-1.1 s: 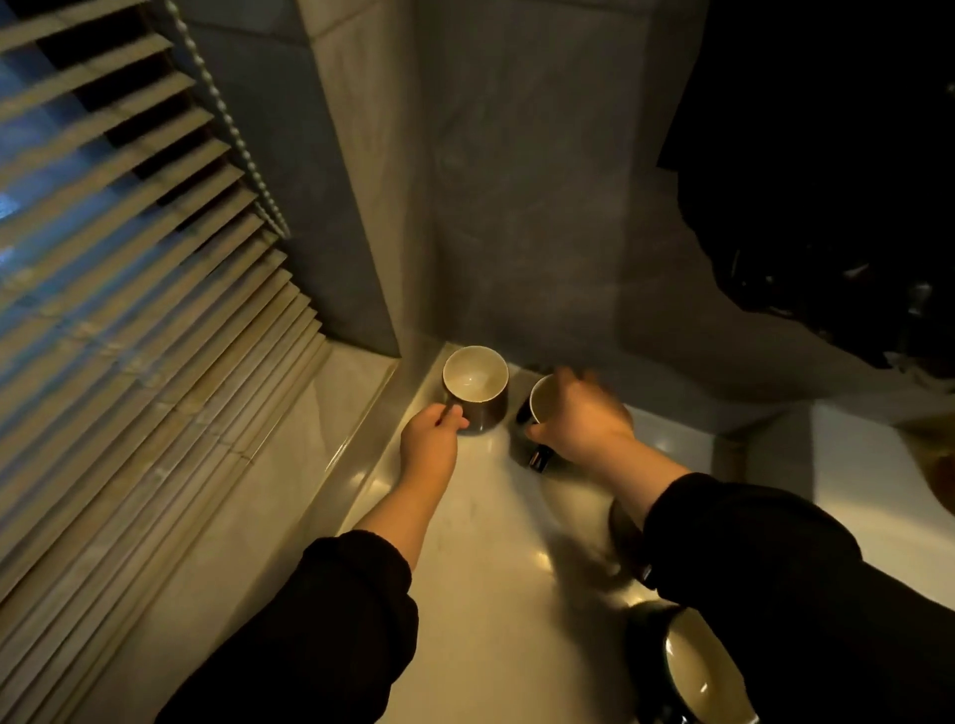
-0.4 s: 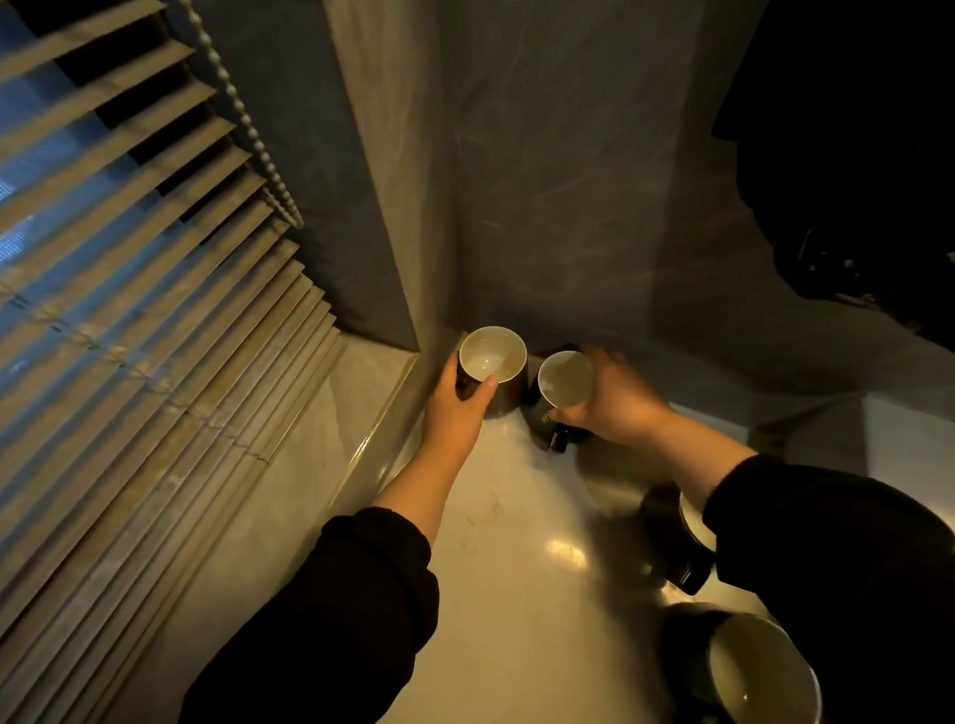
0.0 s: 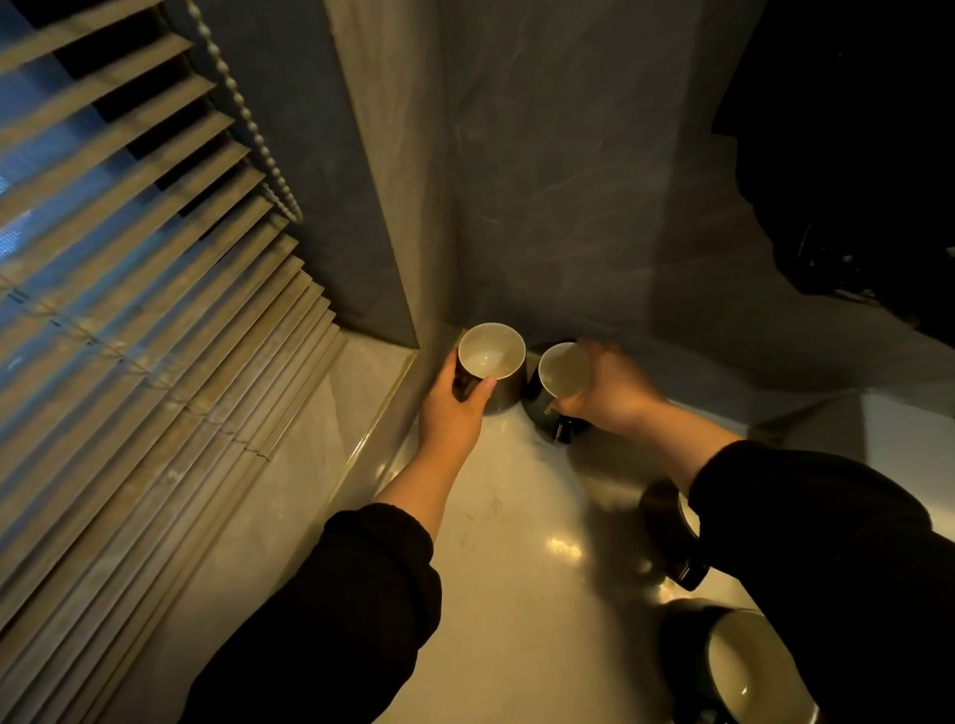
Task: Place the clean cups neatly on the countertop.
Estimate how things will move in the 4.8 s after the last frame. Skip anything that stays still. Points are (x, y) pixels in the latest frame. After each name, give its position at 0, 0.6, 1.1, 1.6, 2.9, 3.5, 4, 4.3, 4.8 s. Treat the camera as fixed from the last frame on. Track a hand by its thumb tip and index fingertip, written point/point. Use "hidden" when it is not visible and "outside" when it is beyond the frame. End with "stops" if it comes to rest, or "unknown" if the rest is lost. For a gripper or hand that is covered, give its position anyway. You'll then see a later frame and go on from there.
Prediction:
green mug with white interior: (560, 387) (567, 385) (567, 385) (567, 385) (567, 385) (567, 385) (567, 385) (582, 386) (598, 382)
green mug with white interior: (731, 664) (731, 664) (745, 672) (610, 619) (656, 435) (659, 410) stops
brown mug with white interior: (671, 525) (671, 525) (671, 525) (702, 523) (740, 463) (744, 443) (749, 443) (752, 442) (758, 444)
left hand: (491, 377)/(462, 346) (529, 445)/(528, 410) (708, 639)/(697, 617) (561, 590)/(569, 596) (654, 475)/(621, 448) (651, 441)/(614, 418) (618, 429)/(605, 408) (587, 404)/(584, 342) (610, 397)/(614, 340)
right hand: (549, 403)/(567, 352) (668, 455)/(687, 394) (773, 577)/(772, 499) (684, 526)/(735, 446) (718, 481)/(734, 436) (724, 461)/(748, 398) (722, 457)/(751, 393) (729, 448)/(763, 407) (727, 452)/(761, 421)

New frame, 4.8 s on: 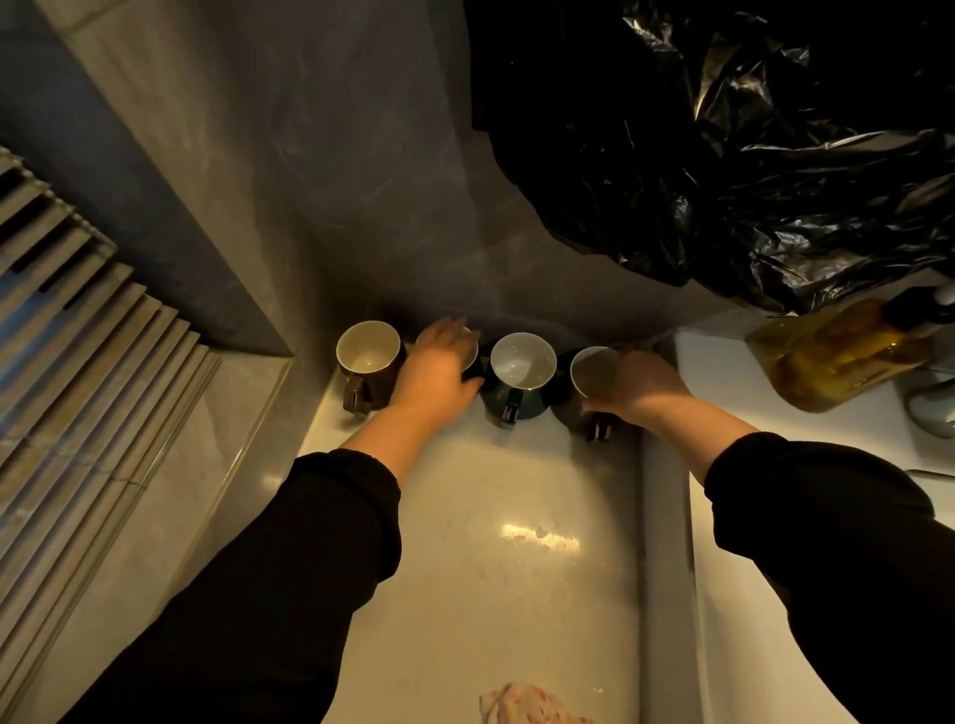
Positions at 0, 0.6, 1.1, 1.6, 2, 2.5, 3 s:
green mug with white interior: (464, 360) (444, 361) (444, 361) (444, 361) (435, 363) stops
brown mug with white interior: (592, 388) (591, 388) (591, 389) (580, 370) stops
left hand: (479, 372)/(475, 321) (509, 389)/(516, 373) (511, 397)/(517, 381) (417, 354)/(417, 315) (372, 360)/(340, 321) (380, 363)/(340, 321) (381, 357)/(339, 317)
right hand: (580, 402)/(608, 371) (577, 401)/(609, 371) (575, 400)/(609, 369) (548, 372)/(565, 333) (431, 373)/(454, 323) stops

